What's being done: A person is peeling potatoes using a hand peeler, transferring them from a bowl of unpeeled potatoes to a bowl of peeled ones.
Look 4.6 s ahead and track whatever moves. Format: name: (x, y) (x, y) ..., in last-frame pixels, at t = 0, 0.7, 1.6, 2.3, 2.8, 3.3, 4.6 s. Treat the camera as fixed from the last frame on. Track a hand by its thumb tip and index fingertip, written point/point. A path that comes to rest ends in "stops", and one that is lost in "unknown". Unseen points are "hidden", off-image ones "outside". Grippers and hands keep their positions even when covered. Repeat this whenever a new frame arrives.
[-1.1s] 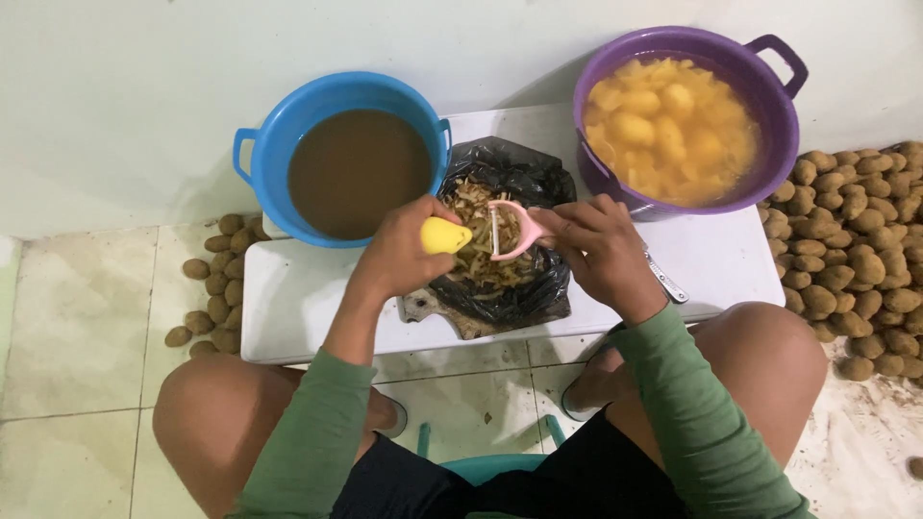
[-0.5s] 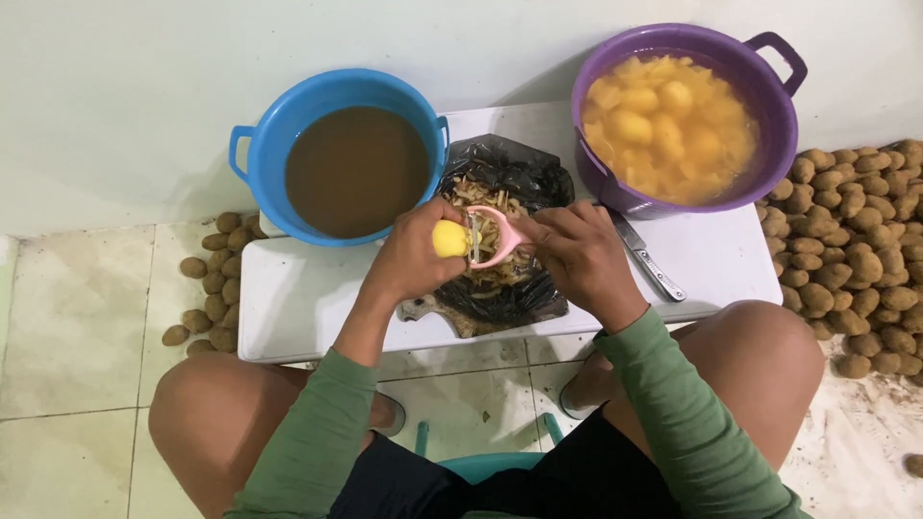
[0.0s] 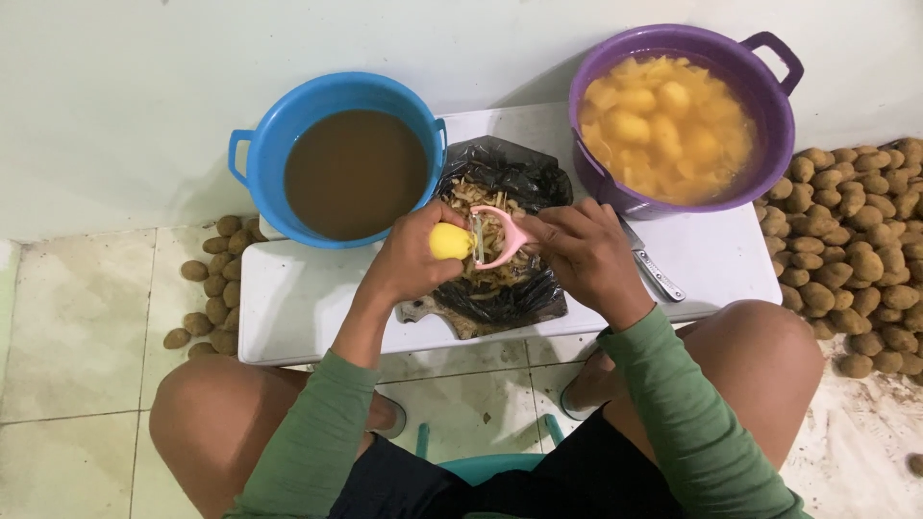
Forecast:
peeled yellow potato: (448, 241) (446, 240) (441, 236) (448, 240) (435, 220) (441, 223) (446, 234)
pink vegetable peeler: (506, 238) (500, 238) (509, 228) (509, 233) (512, 227) (515, 218) (504, 236)
left hand: (456, 271)/(463, 231) (453, 266)/(457, 229) (447, 265)/(454, 231) (453, 264)/(463, 226) (450, 238)/(444, 208) (460, 238)/(456, 222) (470, 235)/(464, 232)

